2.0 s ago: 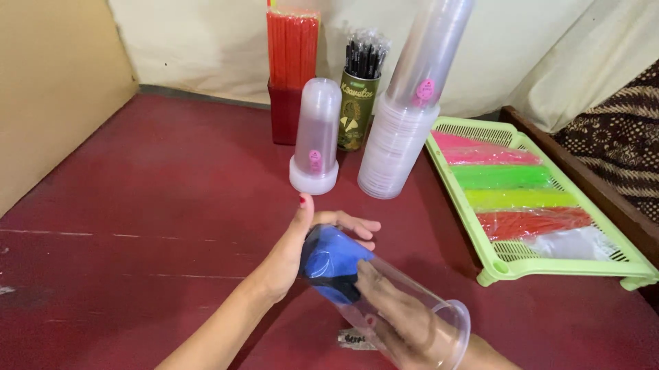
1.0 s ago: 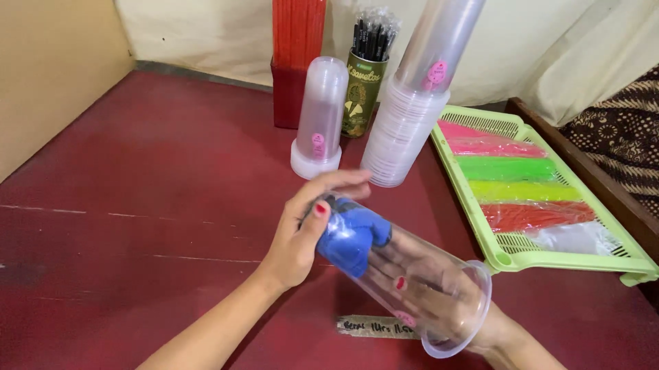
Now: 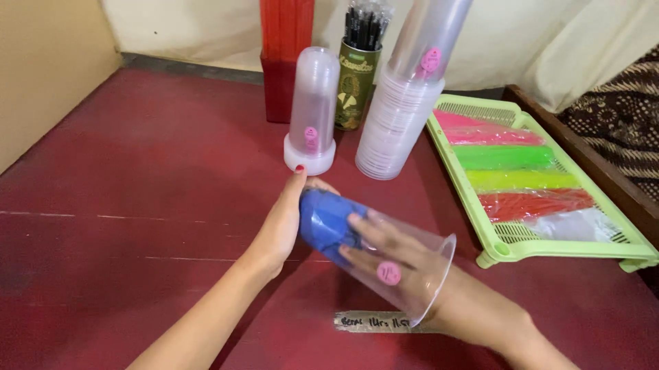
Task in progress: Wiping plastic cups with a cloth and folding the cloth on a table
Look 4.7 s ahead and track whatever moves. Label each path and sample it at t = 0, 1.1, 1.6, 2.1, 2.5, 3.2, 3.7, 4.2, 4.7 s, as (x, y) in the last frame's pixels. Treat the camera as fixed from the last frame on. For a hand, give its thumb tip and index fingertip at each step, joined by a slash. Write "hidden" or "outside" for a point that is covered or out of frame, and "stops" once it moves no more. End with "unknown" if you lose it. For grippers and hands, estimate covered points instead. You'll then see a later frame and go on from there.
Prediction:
blue cloth with black trim: (332, 224) (355, 237) (408, 203) (368, 235) (342, 223) (341, 229) (338, 251) (353, 227) (323, 244)
clear plastic cup with pink sticker: (377, 254) (391, 251) (288, 170) (370, 240) (373, 264) (366, 259) (352, 258) (375, 253) (334, 253)
left hand: (300, 165)/(334, 201) (306, 206)/(348, 198) (193, 128)/(241, 128) (322, 187)/(320, 175) (330, 195)/(337, 197) (361, 220)/(335, 178) (326, 197)/(345, 185) (318, 203)/(348, 163) (309, 197)/(320, 196)
right hand: (376, 285)/(347, 254) (390, 262)/(380, 248) (469, 210)/(452, 201) (433, 275)/(375, 231) (352, 286)/(339, 248) (355, 288)/(350, 242) (337, 292)/(339, 252) (352, 300)/(364, 248) (329, 305)/(321, 269)

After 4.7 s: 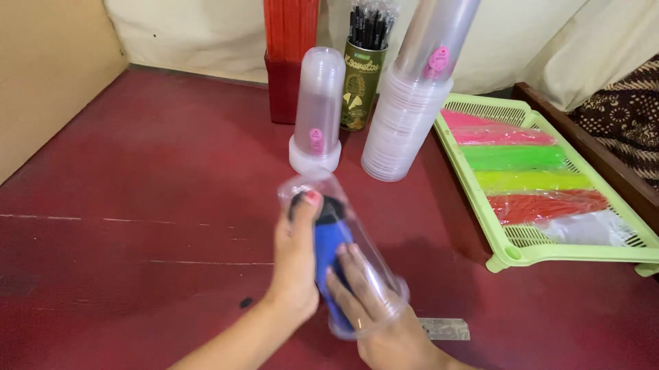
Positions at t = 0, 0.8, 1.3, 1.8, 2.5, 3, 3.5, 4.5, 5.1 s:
blue cloth with black trim: (332, 247) (372, 234) (457, 206) stops
clear plastic cup with pink sticker: (342, 255) (247, 158) (349, 231) (437, 176) (359, 257) (397, 184) (573, 135) (393, 167) (400, 172)
short stack of clear plastic cups: (318, 111) (318, 111) (318, 111) (318, 111) (327, 106) (334, 150) (400, 214) (426, 196) (418, 196)
left hand: (316, 198)/(326, 197) (171, 131)/(213, 108) (332, 194)/(310, 170) (306, 179)/(277, 152) (327, 162)/(300, 134) (336, 200)/(302, 164) (370, 270)/(347, 212) (387, 254)/(365, 150) (403, 257)/(374, 163)
right hand: (337, 308)/(329, 271) (386, 281)/(373, 247) (352, 305)/(382, 226) (441, 236)/(471, 166) (413, 280)/(380, 211) (413, 218)/(428, 175) (514, 202)/(591, 161) (394, 219)/(431, 165) (398, 220)/(437, 167)

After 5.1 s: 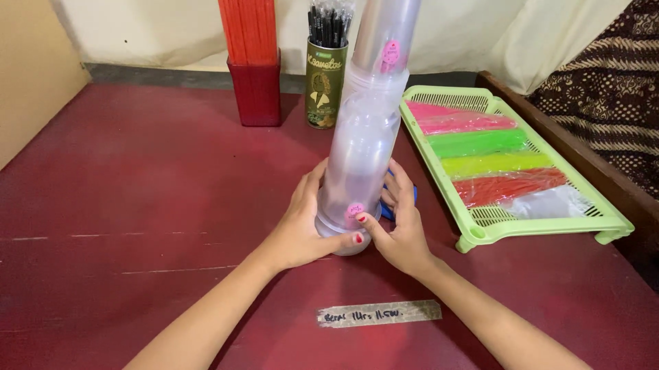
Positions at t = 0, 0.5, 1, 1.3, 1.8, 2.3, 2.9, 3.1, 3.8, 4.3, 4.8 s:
short stack of clear plastic cups: (353, 187) (351, 185) (351, 185) (351, 185) (352, 185) (351, 184) (367, 196) (392, 244) (401, 232) (399, 239) (382, 227)
left hand: (364, 248)/(332, 159) (349, 250)/(330, 159) (350, 242)/(335, 174) (351, 239)/(336, 175) (349, 244)/(335, 184) (338, 225)/(327, 185) (322, 170)/(337, 182) (323, 181)/(338, 199) (330, 194)/(342, 215) (356, 204)/(359, 232) (314, 205)/(335, 221)
right hand: (361, 213)/(394, 159) (357, 216)/(390, 164) (355, 219)/(387, 166) (357, 219)/(387, 168) (358, 221)/(388, 170) (349, 235)/(361, 175) (362, 246)/(362, 213) (369, 242)/(368, 211) (405, 249)/(398, 229) (404, 251)/(394, 237) (405, 245)/(389, 239)

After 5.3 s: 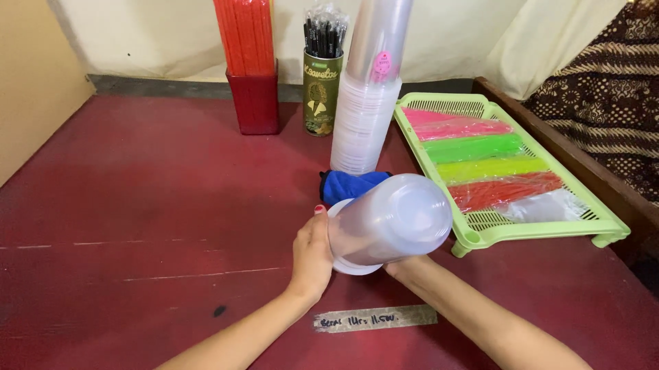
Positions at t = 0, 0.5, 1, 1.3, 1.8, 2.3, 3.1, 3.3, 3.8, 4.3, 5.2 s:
short stack of clear plastic cups: (386, 223) (314, 193) (334, 191) (344, 176) (312, 177) (346, 196) (378, 196) (396, 191) (398, 185) (390, 185) (268, 131)
left hand: (324, 206)/(344, 219) (309, 210)/(335, 217) (314, 190)/(348, 221) (326, 182)/(331, 173) (347, 209)/(327, 185) (364, 234)/(345, 191) (351, 272)/(323, 171) (361, 250)/(314, 175) (369, 262)/(342, 187) (363, 260)/(341, 187) (295, 193)/(257, 159)
right hand: (394, 202)/(370, 206) (376, 202)/(356, 200) (344, 297)/(377, 180) (334, 270)/(384, 172) (332, 265)/(372, 183) (421, 226)/(384, 193) (385, 208)/(389, 192) (395, 197)/(400, 182) (385, 206)/(404, 180) (372, 217)/(398, 174) (379, 226)/(363, 198)

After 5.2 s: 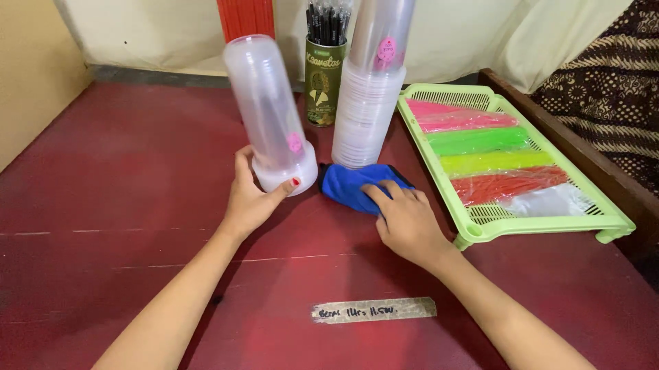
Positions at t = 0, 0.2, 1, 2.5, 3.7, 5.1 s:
blue cloth with black trim: (360, 187) (358, 202) (358, 202) (329, 253) (332, 207) (318, 219)
short stack of clear plastic cups: (270, 118) (255, 122) (291, 119) (295, 109) stops
left hand: (296, 183)/(259, 148) (287, 179)/(251, 151) (288, 170)/(279, 141) (308, 221)/(294, 204) (317, 211)/(307, 208) (299, 295)/(303, 280)
right hand: (381, 218)/(365, 190) (387, 231)/(366, 203) (373, 233)/(371, 215) (328, 322)/(312, 308) (340, 267)/(326, 247) (352, 271)/(328, 252)

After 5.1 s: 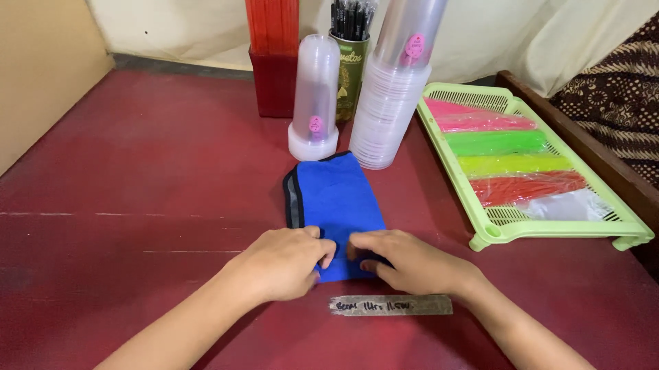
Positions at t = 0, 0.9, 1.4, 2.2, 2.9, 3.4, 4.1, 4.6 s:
left hand: (313, 284)/(317, 270) (318, 285)/(312, 254) (325, 258)/(321, 249) (317, 247)/(311, 238) (312, 245)/(308, 231) (313, 234)/(309, 229) (308, 241)/(313, 218) (310, 248)/(308, 238)
right hand: (365, 264)/(342, 244) (368, 254)/(352, 242) (363, 245)/(351, 239) (359, 246)/(348, 232) (364, 241)/(344, 215) (362, 244)/(360, 234) (365, 238)/(353, 218) (373, 251)/(356, 236)

